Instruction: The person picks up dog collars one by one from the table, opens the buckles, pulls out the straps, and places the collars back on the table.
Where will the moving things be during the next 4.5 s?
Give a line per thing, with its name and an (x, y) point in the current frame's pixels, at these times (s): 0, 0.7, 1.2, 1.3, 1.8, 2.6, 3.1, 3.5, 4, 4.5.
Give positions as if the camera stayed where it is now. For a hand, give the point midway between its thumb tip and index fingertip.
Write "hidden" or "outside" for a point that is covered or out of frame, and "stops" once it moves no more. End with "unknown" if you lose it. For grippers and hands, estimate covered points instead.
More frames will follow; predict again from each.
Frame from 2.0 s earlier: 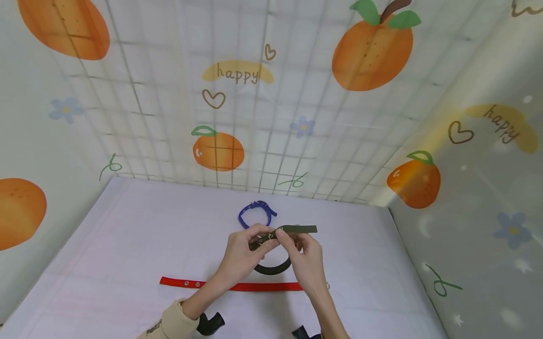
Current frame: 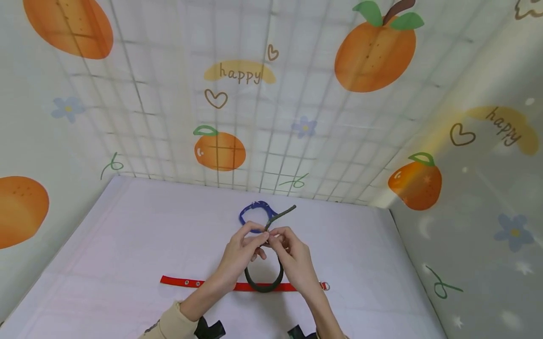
dark green dog collar: (266, 260) (267, 262) (269, 263) stops
left hand: (286, 230) (285, 233) (287, 232) (287, 232) (288, 231) (290, 238) (291, 240) (292, 245) (294, 246) (289, 246)
right hand: (286, 233) (286, 240) (291, 239) (292, 238) (293, 237) (301, 233) (306, 233) stops

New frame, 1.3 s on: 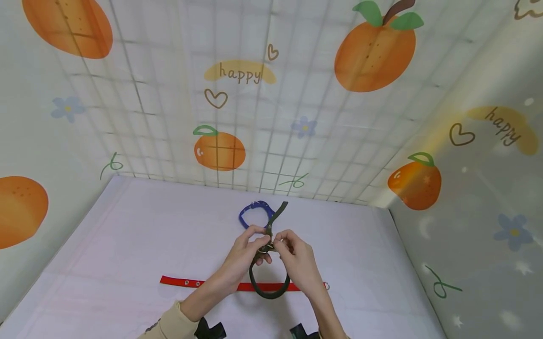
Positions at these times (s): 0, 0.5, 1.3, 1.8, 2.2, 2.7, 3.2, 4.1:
left hand: (287, 232) (288, 231) (290, 238) (291, 240) (292, 245) (294, 245) (289, 246) (290, 239)
right hand: (292, 238) (293, 237) (301, 233) (306, 233) (309, 233) (306, 236) (308, 234) (304, 234)

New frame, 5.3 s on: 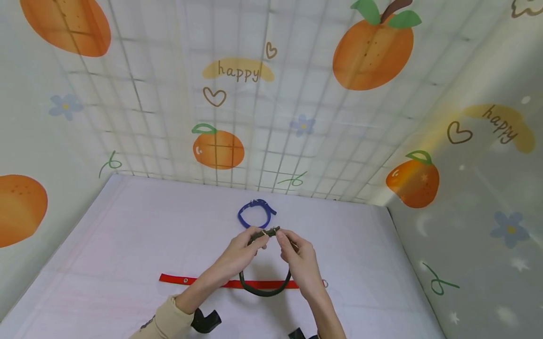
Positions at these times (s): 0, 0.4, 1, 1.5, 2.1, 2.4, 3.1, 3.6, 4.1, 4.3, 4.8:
dark green dog collar: (266, 264) (264, 264) (262, 278) (263, 288) (259, 262) (246, 258) (244, 263) (243, 270) stops
left hand: (286, 233) (283, 236) (273, 237) (248, 228) (215, 237) (199, 246) (192, 259) (190, 263) (190, 265) (191, 264) (193, 257)
right hand: (292, 228) (294, 227) (306, 225) (325, 226) (338, 233) (333, 240) (333, 251) (329, 262) stops

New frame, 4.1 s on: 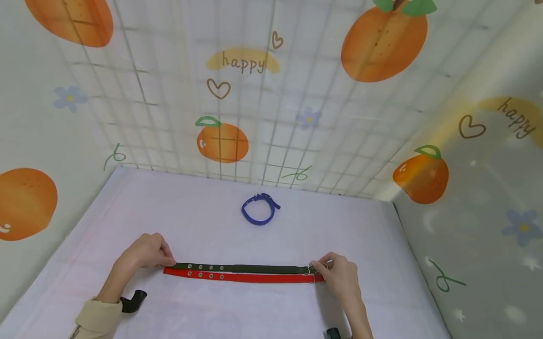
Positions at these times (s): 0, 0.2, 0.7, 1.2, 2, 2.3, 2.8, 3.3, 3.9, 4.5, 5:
left hand: (195, 259) (195, 258) (197, 251) (195, 257) (198, 251) (202, 250) (232, 217) (253, 202) (265, 204) stops
right hand: (331, 261) (332, 261) (332, 261) (333, 261) (335, 261) (335, 260) (328, 247) (309, 218) (293, 212) (290, 214) (292, 210)

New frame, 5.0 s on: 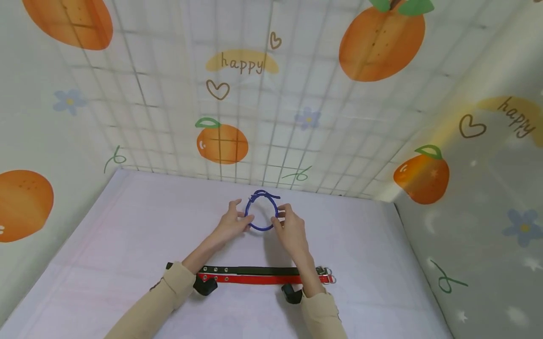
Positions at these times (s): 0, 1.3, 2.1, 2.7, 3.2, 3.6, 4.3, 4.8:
blue dog collar: (262, 210) (263, 225) (271, 232) (272, 235) stops
left hand: (265, 206) (273, 207) (283, 216) (284, 216) (279, 211) (278, 211) (282, 214) (276, 208)
right hand: (292, 211) (295, 222) (286, 216) stops

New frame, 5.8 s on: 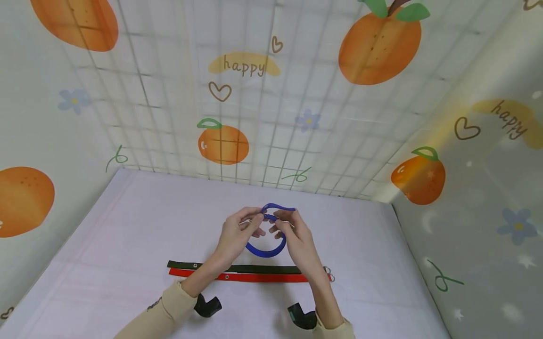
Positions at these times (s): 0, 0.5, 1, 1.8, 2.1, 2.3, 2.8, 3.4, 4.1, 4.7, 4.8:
blue dog collar: (266, 233) (267, 234) (266, 235) (263, 239) (260, 240) (259, 242) (260, 243) (262, 244) (265, 245) stops
left hand: (281, 212) (287, 219) (290, 221) (287, 219) (284, 218) (281, 217) (278, 216) (281, 216) (283, 217) stops
right hand: (294, 214) (291, 214) (293, 223) (290, 216) (288, 218) (285, 217) (282, 219) (284, 221) (291, 222) stops

